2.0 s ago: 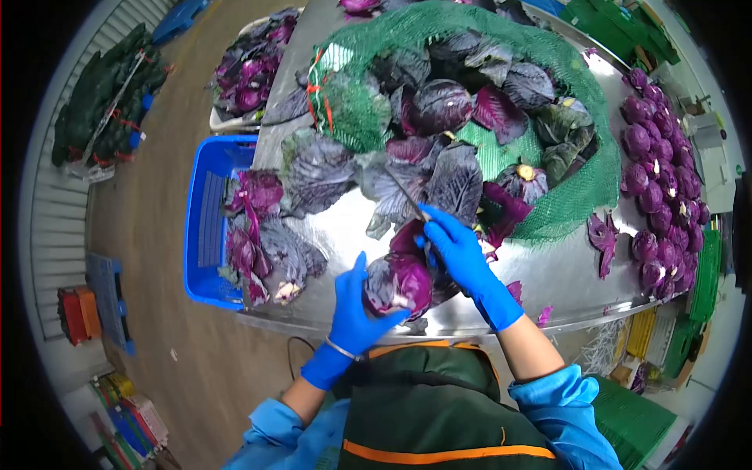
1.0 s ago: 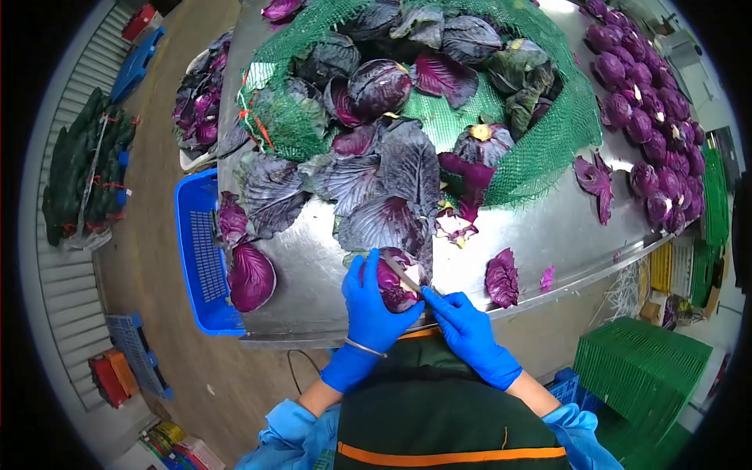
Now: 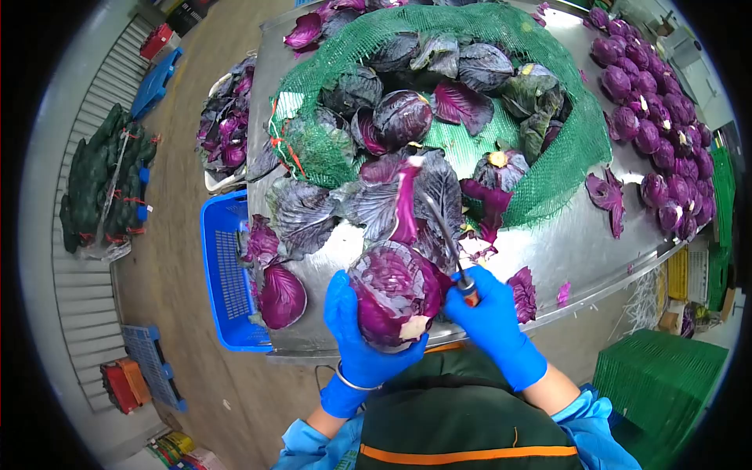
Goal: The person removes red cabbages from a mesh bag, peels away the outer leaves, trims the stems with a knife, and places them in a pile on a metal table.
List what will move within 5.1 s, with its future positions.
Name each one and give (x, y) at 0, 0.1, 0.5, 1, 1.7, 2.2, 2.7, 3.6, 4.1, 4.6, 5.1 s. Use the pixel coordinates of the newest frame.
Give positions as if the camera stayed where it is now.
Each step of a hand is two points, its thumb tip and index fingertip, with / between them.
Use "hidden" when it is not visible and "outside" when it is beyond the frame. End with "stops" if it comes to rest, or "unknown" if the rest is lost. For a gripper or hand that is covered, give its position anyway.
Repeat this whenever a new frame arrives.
curved knife with red handle: (449, 244) (490, 240) (463, 292) (504, 202) (646, 263) (684, 205) (612, 211) (605, 192) (636, 252) (630, 210) (615, 152)
red cabbage: (394, 294) (394, 297) (411, 322) (351, 283) (657, 226) (697, 175) (689, 154) hidden hidden hidden hidden
red cabbage: (501, 173) (501, 173) (501, 173) (501, 173) (501, 173) (501, 173) (501, 173) (506, 176) (482, 161) (453, 174) (421, 190)
red cabbage: (654, 190) (654, 190) (654, 190) (654, 190) (654, 190) (654, 190) (654, 190) (654, 190) (612, 230) hidden hidden
torn purple cabbage leaves: (607, 197) (607, 197) (607, 197) (607, 197) (607, 197) (607, 197) (587, 226) hidden hidden hidden hidden
left hand: (423, 333)/(345, 284) (412, 336)/(335, 278) (408, 363)/(370, 273) (335, 299)/(378, 267) (490, 204)/(487, 187) (520, 147)/(507, 118) (528, 295)/(533, 260) (513, 184)/(485, 144) (464, 158)/(477, 149) unknown
right hand: (450, 291)/(457, 279) (473, 271)/(474, 267) (438, 305)/(437, 247) (488, 238)/(488, 224) (667, 247)/(653, 234) (703, 197)/(698, 191) (598, 226)/(602, 228) (584, 200)/(599, 185) (642, 228)/(633, 229) unknown

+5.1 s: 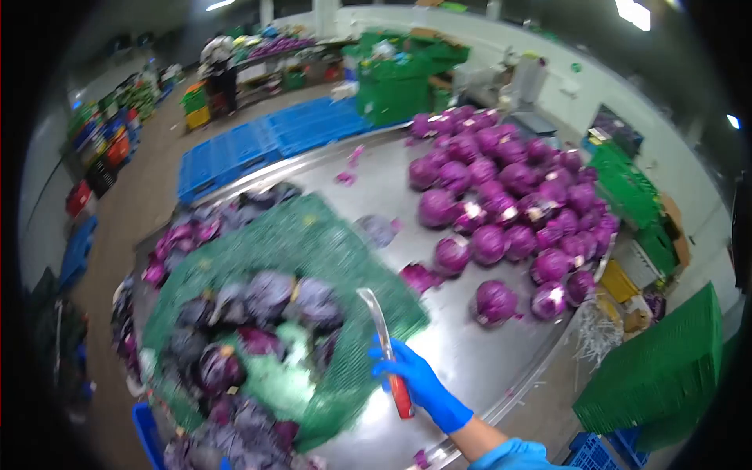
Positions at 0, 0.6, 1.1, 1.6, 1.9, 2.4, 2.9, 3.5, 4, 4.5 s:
curved knife with red handle: (387, 352) outside (307, 451) (258, 438) (277, 466) outside (282, 461) outside outside (298, 460)
red cabbage: (241, 425) (272, 467) (270, 465) outside outside outside outside outside outside outside
left hand: outside/(237, 455) outside/(249, 453) outside/(245, 450) outside outside/(246, 466) outside outside outside outside outside
right hand: (368, 384)/(365, 359) outside (315, 465)/(320, 458) outside/(263, 445) outside outside outside/(292, 462) outside outside outside

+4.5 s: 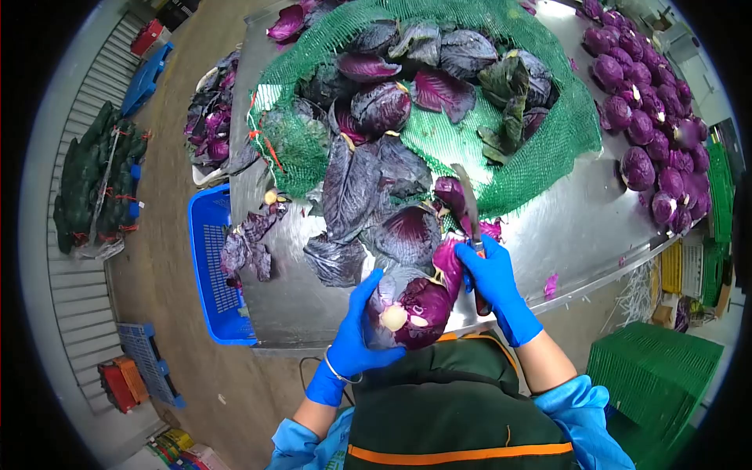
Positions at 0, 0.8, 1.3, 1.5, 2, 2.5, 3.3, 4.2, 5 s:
curved knife with red handle: (474, 235) (416, 289) (486, 224) (444, 249) (507, 227) (499, 235) (463, 225) (431, 277) (460, 255)
red cabbage: (407, 309) (399, 291) (412, 306) (411, 301) (392, 304) (359, 300) (377, 268) (419, 283) (414, 297)
left hand: (402, 349)/(378, 274) (422, 326)/(364, 255) (430, 348)/(387, 270) (430, 343)/(385, 263) (408, 348)/(349, 266) (348, 331)/(359, 278) (381, 321)/(375, 270) (439, 305)/(394, 255) (430, 343)/(382, 270)
right hand: (457, 249)/(461, 254) (449, 302)/(440, 260) (485, 268)/(479, 238) (446, 291)/(449, 258) (480, 240)/(478, 245) (474, 251)/(472, 258) (439, 261)/(429, 229) (459, 314)/(450, 287) (453, 273)/(431, 257)

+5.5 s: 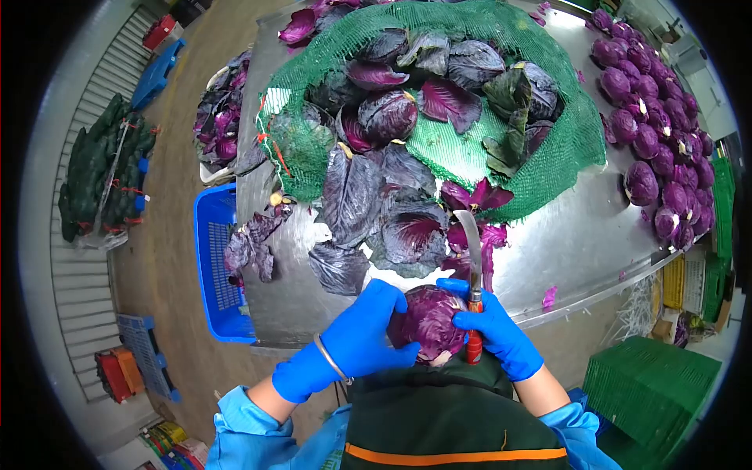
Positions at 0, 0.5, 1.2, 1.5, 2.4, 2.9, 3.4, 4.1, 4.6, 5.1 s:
curved knife with red handle: (475, 280) (446, 292) (470, 303) (507, 259) (521, 245) (674, 212) (696, 158) (441, 266) (427, 278) (478, 235)
red cabbage: (428, 322) (418, 349) (407, 307) (403, 312) (480, 265) (684, 185) (710, 136) hidden hidden hidden
red cabbage: (387, 115) (387, 115) (387, 115) (387, 115) (387, 115) (394, 109) (412, 108) (402, 280) (404, 279) (434, 286)
left hand: (413, 338)/(407, 309) (405, 285)/(411, 281) (429, 342)/(367, 267) (421, 359)/(362, 268) (457, 320)/(448, 255) (398, 134)/(375, 84) (420, 130)/(377, 100) (422, 302)/(374, 261) (421, 300)/(376, 257) (442, 311)/(411, 257)
right hand: (451, 318)/(442, 283) (447, 324)/(418, 303) (437, 301)/(442, 273) (483, 263)/(482, 267) (526, 252)/(487, 243) (697, 201)/(685, 194) (718, 168)/(711, 154) (464, 299)/(455, 267) (441, 289)/(443, 286) (471, 275)/(474, 247)

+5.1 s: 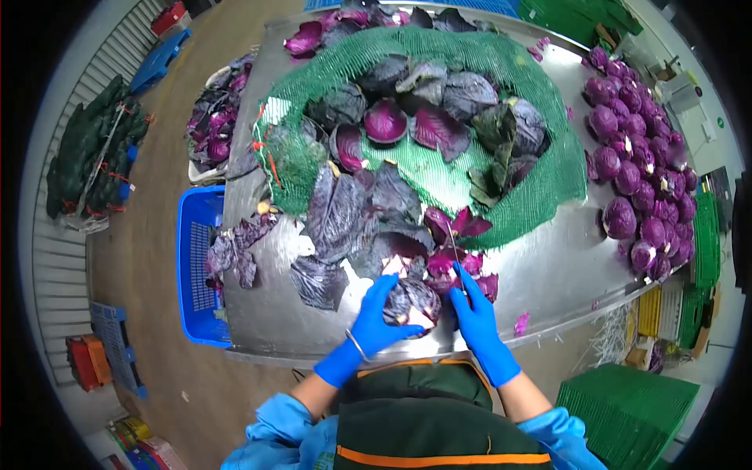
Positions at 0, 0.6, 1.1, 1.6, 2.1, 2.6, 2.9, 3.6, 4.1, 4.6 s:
curved knife with red handle: (457, 261) (459, 273) (439, 253) (400, 286) (474, 282) (379, 259) (401, 257) (458, 307) (455, 310) (457, 296)
red cabbage: (411, 305) (394, 300) (384, 306) (372, 301) (358, 299) (373, 297) (371, 301) (409, 313) (417, 337) (390, 308)
left hand: (417, 330)/(392, 277) (372, 306)/(350, 278) (400, 332)/(367, 278) (394, 318)/(348, 279) (375, 315)/(333, 278) (396, 319)/(355, 275) (383, 328)/(352, 279) (395, 344)/(388, 299) (348, 293)/(347, 279) (400, 335)/(375, 283)
right hand: (447, 298)/(452, 272) (447, 289)/(452, 280) (445, 295)/(448, 266) (409, 302)/(408, 279) (454, 283)/(463, 266) (399, 284)/(397, 268) (399, 280)/(406, 279) (441, 315)/(432, 278) (454, 317)/(422, 296) (446, 310)/(443, 294)

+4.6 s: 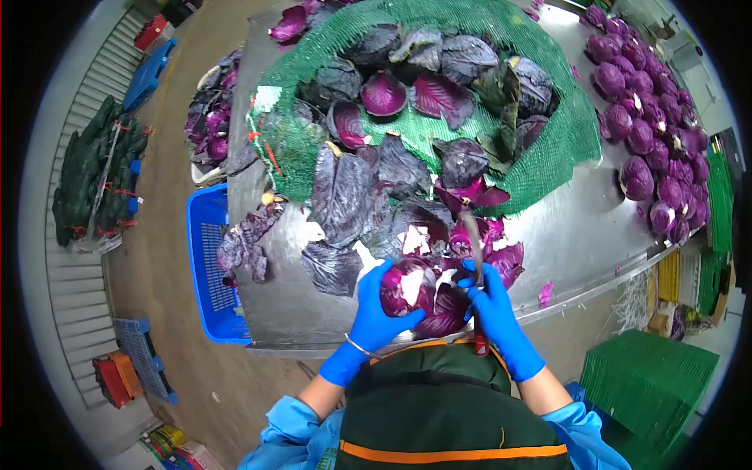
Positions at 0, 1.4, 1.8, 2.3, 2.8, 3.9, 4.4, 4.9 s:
curved knife with red handle: (477, 270) (483, 216) (435, 285) (443, 208) (478, 232) (537, 277) (476, 265) (487, 241)
red cabbage: (407, 289) (390, 292) (372, 295) (405, 319) (389, 292) (497, 281) (454, 280) (448, 281)
left hand: (420, 316)/(389, 263) (407, 334)/(353, 260) (395, 335)/(352, 252) (406, 359)/(403, 286) (368, 321)/(366, 275) (487, 331)/(501, 243) (465, 305)/(437, 250) (462, 307)/(433, 255)
right hand: (466, 286)/(462, 269) (479, 252)/(482, 238) (470, 307)/(458, 281) (431, 254)/(431, 246) (446, 268)/(456, 247) (527, 301)/(503, 271) (495, 304)/(496, 277) (483, 272)/(493, 247)

